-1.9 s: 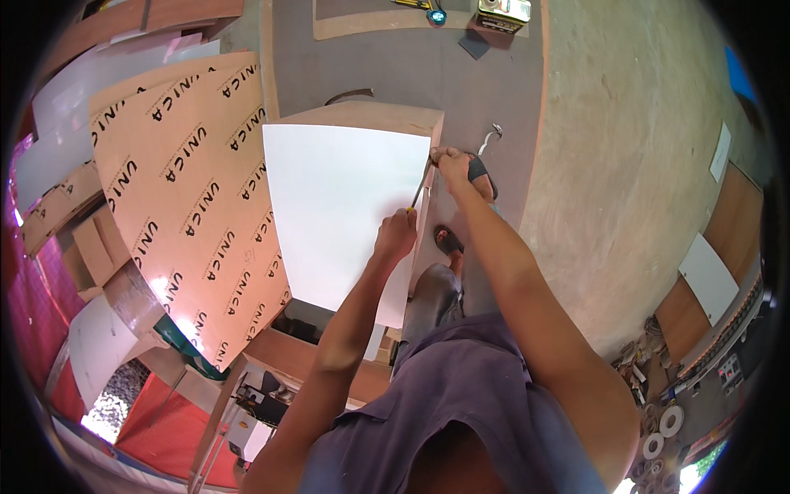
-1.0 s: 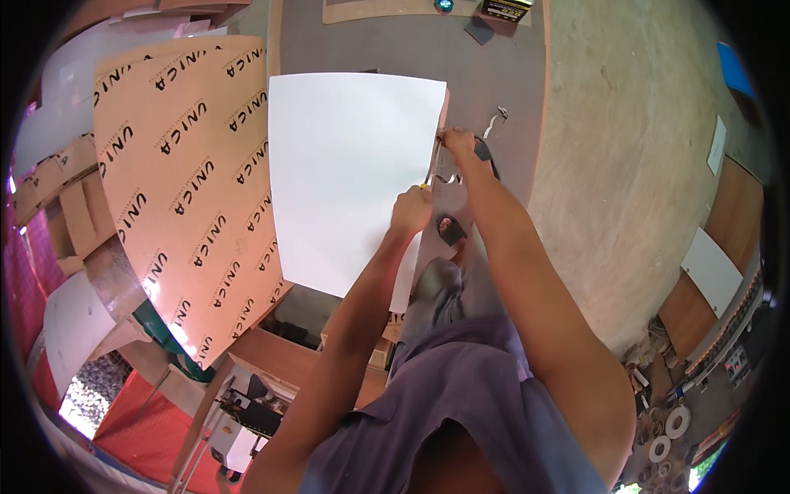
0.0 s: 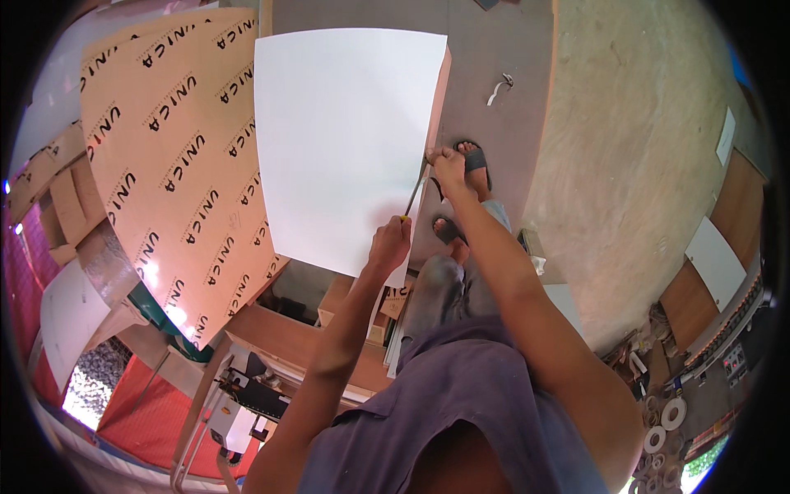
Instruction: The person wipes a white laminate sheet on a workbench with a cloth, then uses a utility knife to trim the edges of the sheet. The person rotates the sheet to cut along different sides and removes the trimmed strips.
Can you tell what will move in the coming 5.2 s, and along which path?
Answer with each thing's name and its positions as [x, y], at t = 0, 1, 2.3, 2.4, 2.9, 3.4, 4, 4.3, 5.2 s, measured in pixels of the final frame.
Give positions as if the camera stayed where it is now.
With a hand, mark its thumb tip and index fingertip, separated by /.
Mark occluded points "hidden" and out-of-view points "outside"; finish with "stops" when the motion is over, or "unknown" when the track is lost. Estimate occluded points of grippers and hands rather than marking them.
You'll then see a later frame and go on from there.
yellow-handled trimming tool: [411, 203] [410, 231] [401, 275] [400, 279] [378, 336] [373, 324] [364, 127] [376, 123] [494, 99]
curled white laminate strip: [437, 189] [432, 221] [426, 260] [463, 243] [438, 219] stops
left hand: [410, 215]/[404, 224] [407, 248]/[400, 252] [400, 288]/[395, 290] [398, 292]/[393, 295] [381, 345]/[376, 353] [346, 312]/[357, 314] [391, 117]/[396, 128] [400, 114]/[397, 126] [495, 78]/[488, 72]
right hand: [432, 151]/[433, 153] [428, 189]/[428, 188] [417, 232]/[419, 234] [415, 237]/[416, 239] [421, 313]/[424, 304] [470, 172]/[477, 166] [639, 85]/[639, 88] outside [345, 94]/[345, 97]

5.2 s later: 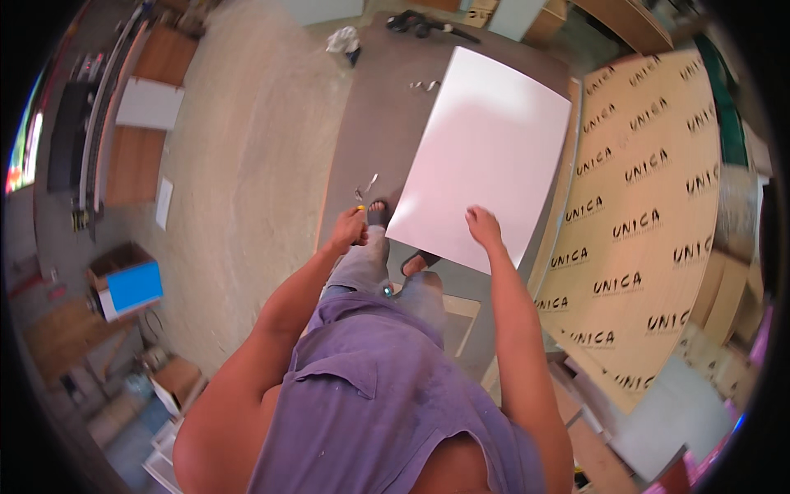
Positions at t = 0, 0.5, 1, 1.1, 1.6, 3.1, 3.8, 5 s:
yellow-handled trimming tool: [365, 196] [401, 215] [397, 207] [398, 210] [396, 212] [389, 236] [389, 233] [379, 307]
left hand: [363, 211]/[367, 214] [404, 229]/[407, 237] [406, 219]/[408, 226] [406, 222]/[408, 229] [407, 222]/[410, 231] [400, 249]/[401, 256] [398, 248]/[397, 253] [381, 267]/[368, 268]
right hand: [465, 215]/[468, 212] [416, 193]/[417, 192] [409, 186]/[416, 182] [409, 187]/[416, 183] [400, 189]/[416, 183] [391, 214]/[410, 207] [400, 188]/[404, 177] [415, 243]/[405, 222]

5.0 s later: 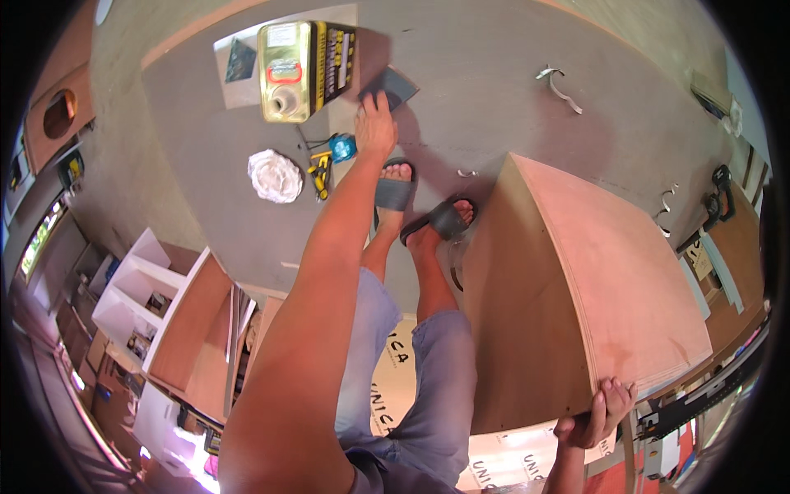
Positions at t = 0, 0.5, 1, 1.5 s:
dark sanding block: [390, 90] [436, 171] hidden [730, 306]
left hand: [388, 124]/[377, 98] [443, 150]/[444, 163] unknown
right hand: [563, 430]/[603, 393] [556, 406]/[591, 374] [637, 382]/[650, 379] [474, 454]/[568, 396]

